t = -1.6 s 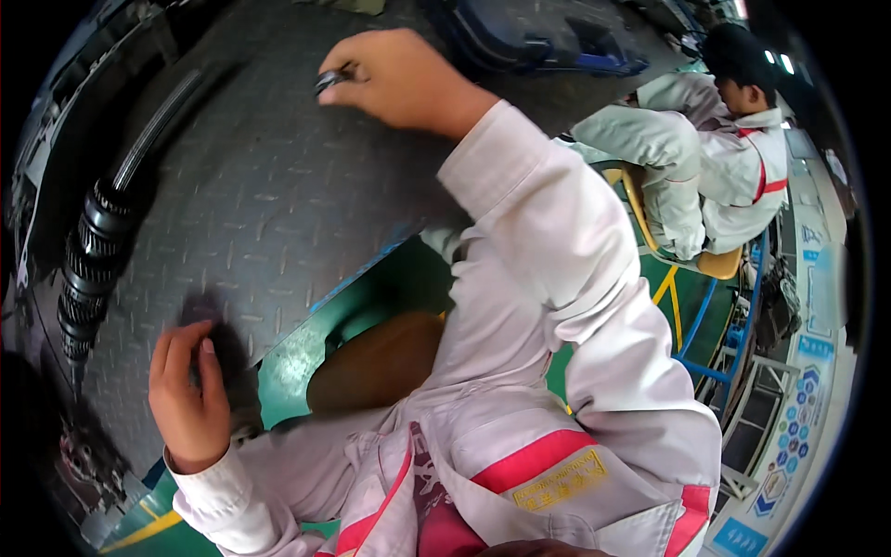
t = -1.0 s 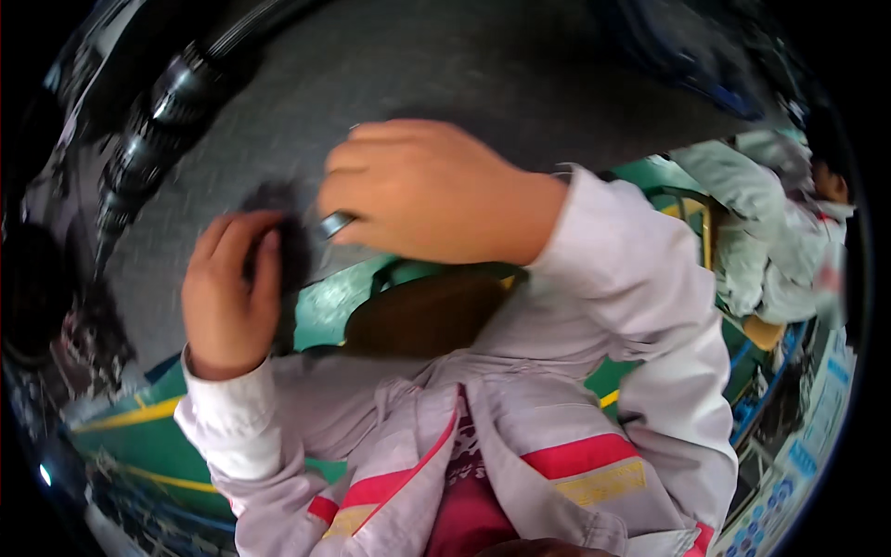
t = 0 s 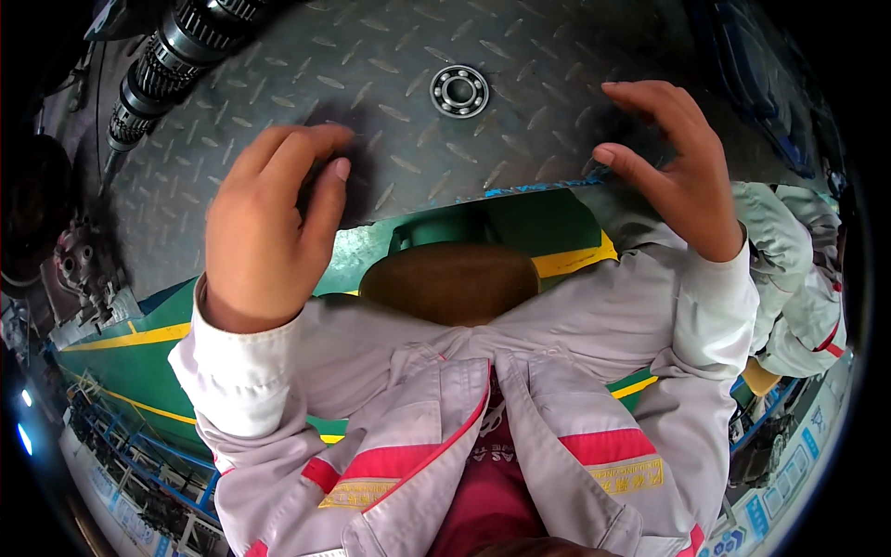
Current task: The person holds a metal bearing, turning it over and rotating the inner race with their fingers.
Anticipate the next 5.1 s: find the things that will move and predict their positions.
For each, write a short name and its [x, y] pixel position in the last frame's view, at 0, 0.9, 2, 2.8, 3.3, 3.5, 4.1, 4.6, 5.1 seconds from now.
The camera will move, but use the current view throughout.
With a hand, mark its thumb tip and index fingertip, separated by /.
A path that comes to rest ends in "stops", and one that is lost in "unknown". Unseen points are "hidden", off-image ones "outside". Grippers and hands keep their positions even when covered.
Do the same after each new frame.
small steel ball bearing: [459, 92] [450, 112] [411, 95] [411, 95] [450, 51] [448, 80] [414, 153] [462, 121] [462, 121]
left hand: [339, 169]/[339, 140] [443, 146]/[420, 98] [390, 173]/[378, 81] [377, 163]/[362, 87] [378, 157]/[365, 89] [374, 155]/[360, 86] [364, 153]/[360, 90] [355, 147]/[365, 95] [356, 153]/[362, 104]
right hand: [603, 158]/[612, 93] [490, 131]/[475, 93] [492, 154]/[485, 102] [487, 139]/[476, 83] [454, 82]/[446, 29] [453, 106]/[444, 59] [431, 180]/[409, 127] [518, 124]/[518, 36] [641, 13]/[641, 8]

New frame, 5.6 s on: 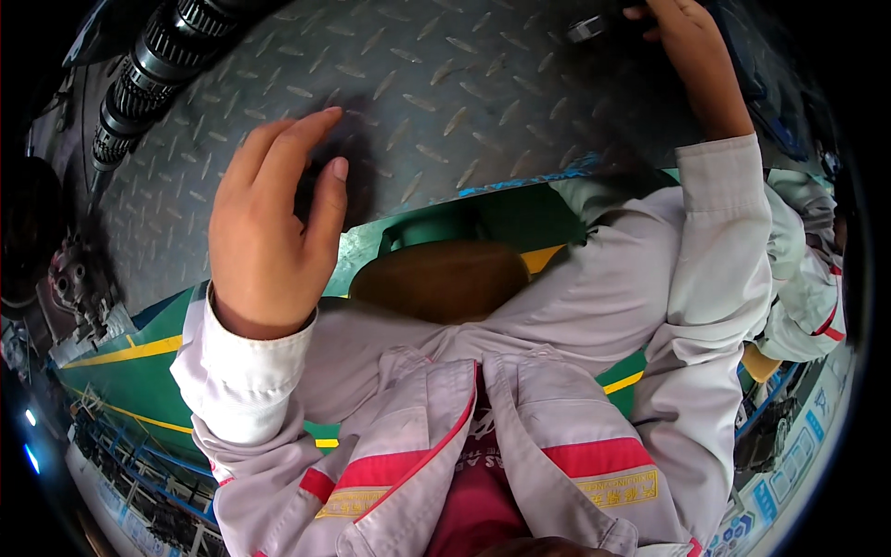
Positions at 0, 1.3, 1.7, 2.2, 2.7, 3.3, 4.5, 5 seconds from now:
small steel ball bearing: [586, 29] [585, 3] [387, 197] [272, 204] [304, 176] [304, 176] outside hidden
left hand: [336, 164]/[338, 117] [335, 161]/[342, 114] [301, 147]/[309, 101] [167, 183]/[157, 149] [234, 202]/[238, 168] [244, 194]/[247, 159] [221, 201]/[226, 176] [210, 199]/[212, 174]
right hand: outside [554, 16]/outside [406, 177]/[382, 154] [281, 221]/[255, 208] [392, 150]/[331, 110] [513, 47]/[476, 18] [619, 2]/outside outside

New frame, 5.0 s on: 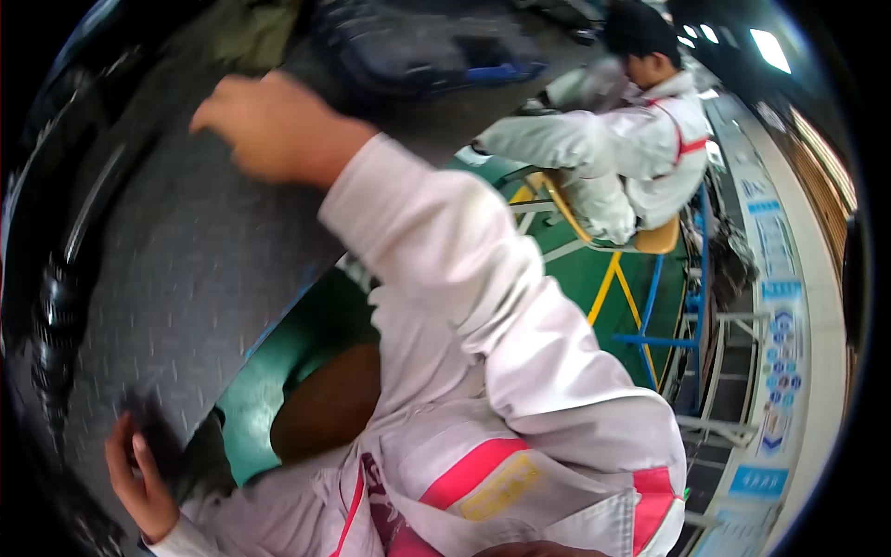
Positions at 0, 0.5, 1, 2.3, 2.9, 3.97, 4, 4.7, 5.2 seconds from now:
small steel ball bearing: hidden hidden hidden [236, 357] [255, 352] [248, 349] [249, 349] [247, 376] [241, 371]
left hand: [130, 436]/[122, 417] [126, 402]/[119, 386] [155, 403]/[154, 387] [250, 414]/[179, 357] [193, 401]/[210, 375] [217, 434]/[185, 348] [219, 433]/[188, 349] [163, 384]/[214, 367] [137, 393]/[214, 371]
right hand: [238, 138]/[206, 127] [178, 322]/[166, 313] [210, 265]/[182, 245] [229, 405]/[303, 402] [326, 487]/[309, 408] [303, 486]/[301, 407] [304, 486]/[303, 407] [296, 484]/[304, 412] [292, 479]/[306, 407]

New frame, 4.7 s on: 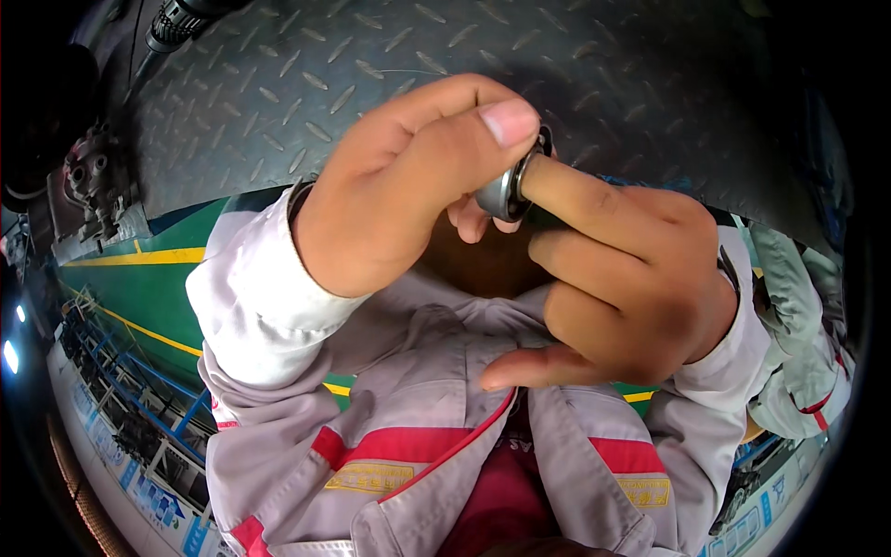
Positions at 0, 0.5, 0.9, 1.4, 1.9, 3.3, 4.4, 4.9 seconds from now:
small steel ball bearing: [515, 178] [521, 168] [548, 177] [545, 232] [521, 182] [514, 173] [603, 125] [620, 100]
left hand: [519, 97]/[530, 142] [489, 59]/[540, 149] [560, 228]/[541, 132] [510, 308]/[577, 173] [529, 224]/[512, 159] [555, 247]/[495, 118] [489, 239]/[489, 87] [498, 214]/[483, 38]
right hand: [495, 352]/[611, 305] [507, 349]/[627, 308] [493, 378]/[589, 315] [620, 496]/[588, 418] [518, 355]/[548, 301] [529, 315]/[493, 261] [502, 236]/[526, 210] [522, 210]/[535, 184]

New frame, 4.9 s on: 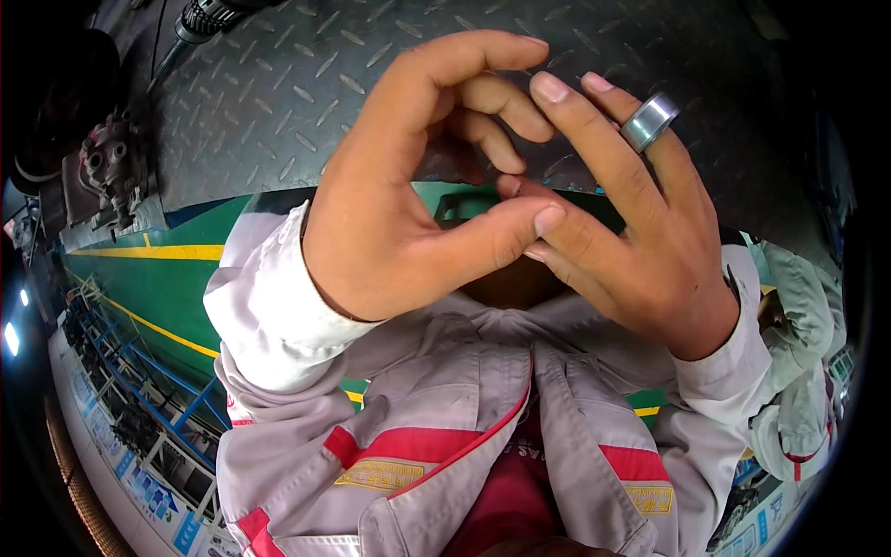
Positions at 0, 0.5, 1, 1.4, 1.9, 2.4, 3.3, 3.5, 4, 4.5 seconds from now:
small steel ball bearing: [647, 123] [621, 129] [617, 130] [628, 127] [614, 129] [587, 151] [626, 137] [633, 136] [633, 141] [638, 144]
left hand: [533, 227]/[529, 57] [542, 279]/[564, 246] [531, 260]/[530, 263] [544, 255]/[534, 239] [538, 262]/[530, 239] [533, 285]/[563, 267] [553, 312]/[495, 273] [549, 310]/[488, 281] [537, 299]/[526, 289] [552, 351]/[517, 287]
right hand: [549, 224]/[566, 199] [544, 239]/[527, 191] [543, 254]/[557, 236] [555, 250]/[568, 225] [542, 256]/[554, 233] [526, 289]/[523, 255] [552, 271]/[528, 229] [558, 269]/[528, 227] [566, 256]/[536, 225] [580, 223]/[520, 228]

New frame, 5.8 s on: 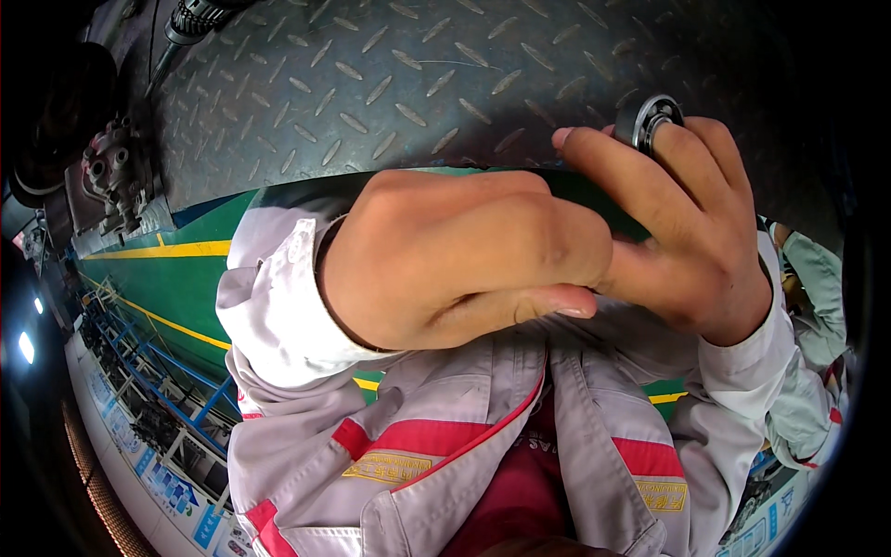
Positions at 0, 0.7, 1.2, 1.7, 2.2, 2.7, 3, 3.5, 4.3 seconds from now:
small steel ball bearing: [649, 123] [653, 111] [583, 76] [679, 59] [756, 60] [725, 85] [702, 103] [657, 138] [634, 141]
left hand: [580, 337]/[498, 292] [571, 330]/[495, 285] [532, 294]/[418, 190] [549, 179]/[548, 167] [556, 171]/[629, 143] [556, 215]/[607, 164] [563, 227]/[587, 214] [552, 273]/[584, 267] [570, 290]/[602, 284]
right hand: [588, 246]/[569, 210] [597, 255]/[580, 213] [622, 176]/[613, 109] [675, 143]/[680, 60] [679, 148]/[685, 56] [639, 195]/[620, 118] [620, 221]/[612, 170] [598, 269]/[602, 256] [594, 297]/[599, 240]

